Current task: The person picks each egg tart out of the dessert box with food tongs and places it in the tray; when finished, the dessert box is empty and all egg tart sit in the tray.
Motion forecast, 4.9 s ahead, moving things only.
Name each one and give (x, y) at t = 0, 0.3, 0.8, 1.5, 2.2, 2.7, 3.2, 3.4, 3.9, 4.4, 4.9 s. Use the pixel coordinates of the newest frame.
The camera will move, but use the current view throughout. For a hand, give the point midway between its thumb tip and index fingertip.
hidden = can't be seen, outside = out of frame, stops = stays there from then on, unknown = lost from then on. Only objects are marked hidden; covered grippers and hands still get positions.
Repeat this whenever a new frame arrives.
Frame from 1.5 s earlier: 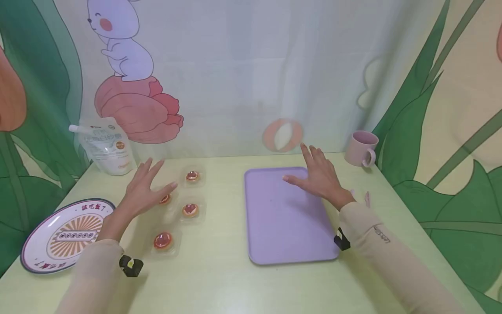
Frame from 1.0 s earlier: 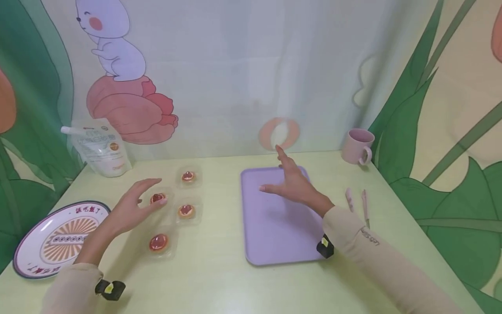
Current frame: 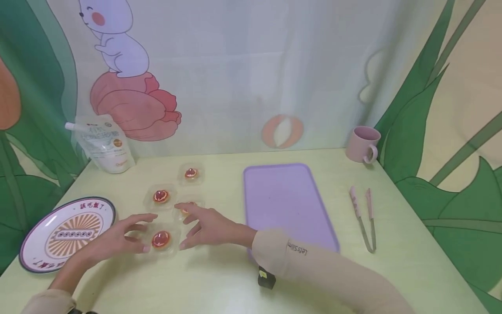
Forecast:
left hand: (161, 224) (162, 229) (164, 231) (163, 233) (165, 234) stops
right hand: (183, 221) (175, 229) (171, 231) (165, 236) (164, 234) (165, 233) (164, 235) (163, 235) (166, 234) (166, 234) (161, 233)

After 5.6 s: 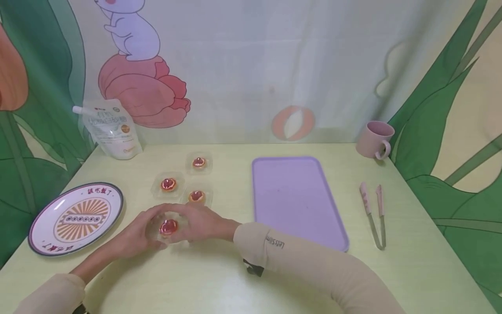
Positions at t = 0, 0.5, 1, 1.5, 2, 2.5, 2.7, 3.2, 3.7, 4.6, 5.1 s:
clear plastic dessert box lid: (171, 222) (174, 218) (182, 211) (186, 203) (193, 200) (194, 197) (194, 197) (199, 197) (204, 200) (211, 217) (215, 223)
left hand: (178, 220) (176, 219) (173, 217) (173, 194) (188, 193) (193, 187) (194, 186) (198, 185) (199, 191) (205, 205) (210, 212)
right hand: (169, 219) (173, 215) (187, 206) (197, 197) (203, 197) (205, 190) (206, 187) (212, 189) (220, 187) (223, 206) (228, 214)

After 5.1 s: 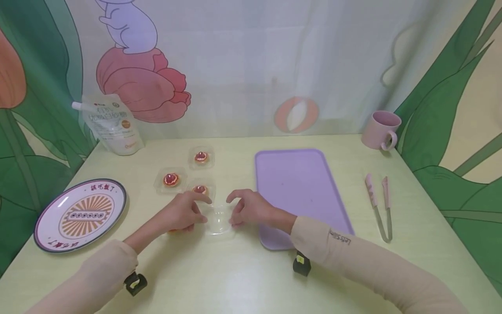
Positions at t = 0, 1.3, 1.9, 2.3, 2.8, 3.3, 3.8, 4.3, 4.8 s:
left hand: (213, 208) (191, 186) (193, 184) (195, 184) (197, 186) stops
right hand: (231, 209) (234, 194) (224, 179) (214, 182) (207, 186) stops

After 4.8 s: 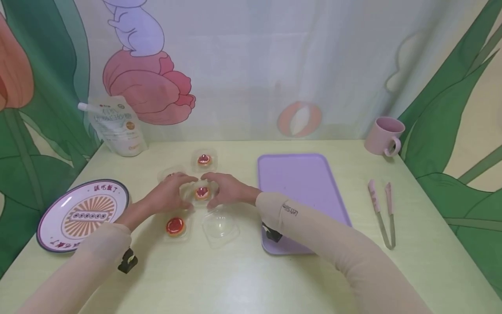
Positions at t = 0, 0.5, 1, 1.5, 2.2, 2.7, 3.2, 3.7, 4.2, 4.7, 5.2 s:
clear plastic dessert box lid: (202, 192) (202, 192) (202, 191) (203, 190) (203, 190) (203, 190) (205, 188) (207, 187) (209, 184) (210, 181) (212, 179)
right hand: (209, 190) (208, 190) (209, 189) (208, 190) (207, 190) (207, 190) (208, 188) (210, 186) (212, 182) (215, 180) (218, 178)

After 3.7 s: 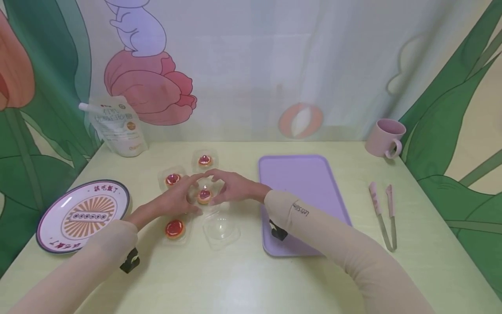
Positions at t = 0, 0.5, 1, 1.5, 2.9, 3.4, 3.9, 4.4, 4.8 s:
clear plastic dessert box lid: (208, 188) (210, 185) (211, 182) (213, 180) (216, 172) (215, 168) (218, 163) (229, 170) (237, 180)
left hand: (209, 190) (207, 187) (209, 185) (206, 183) (214, 164) (207, 159) (209, 156) (222, 163) (232, 171)
right hand: (210, 187) (213, 183) (216, 181) (219, 179) (227, 169) (228, 162) (232, 159) (241, 163) (248, 172)

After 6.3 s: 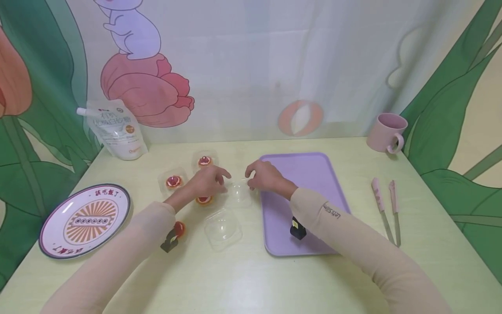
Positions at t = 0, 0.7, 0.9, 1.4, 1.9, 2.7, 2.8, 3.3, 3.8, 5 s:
left hand: (231, 182) (227, 176) (219, 169) (180, 165) (175, 175) (177, 178) stops
right hand: (249, 179) (250, 174) (248, 167) (227, 154) (192, 163) (181, 173) (181, 174) (178, 177) stops

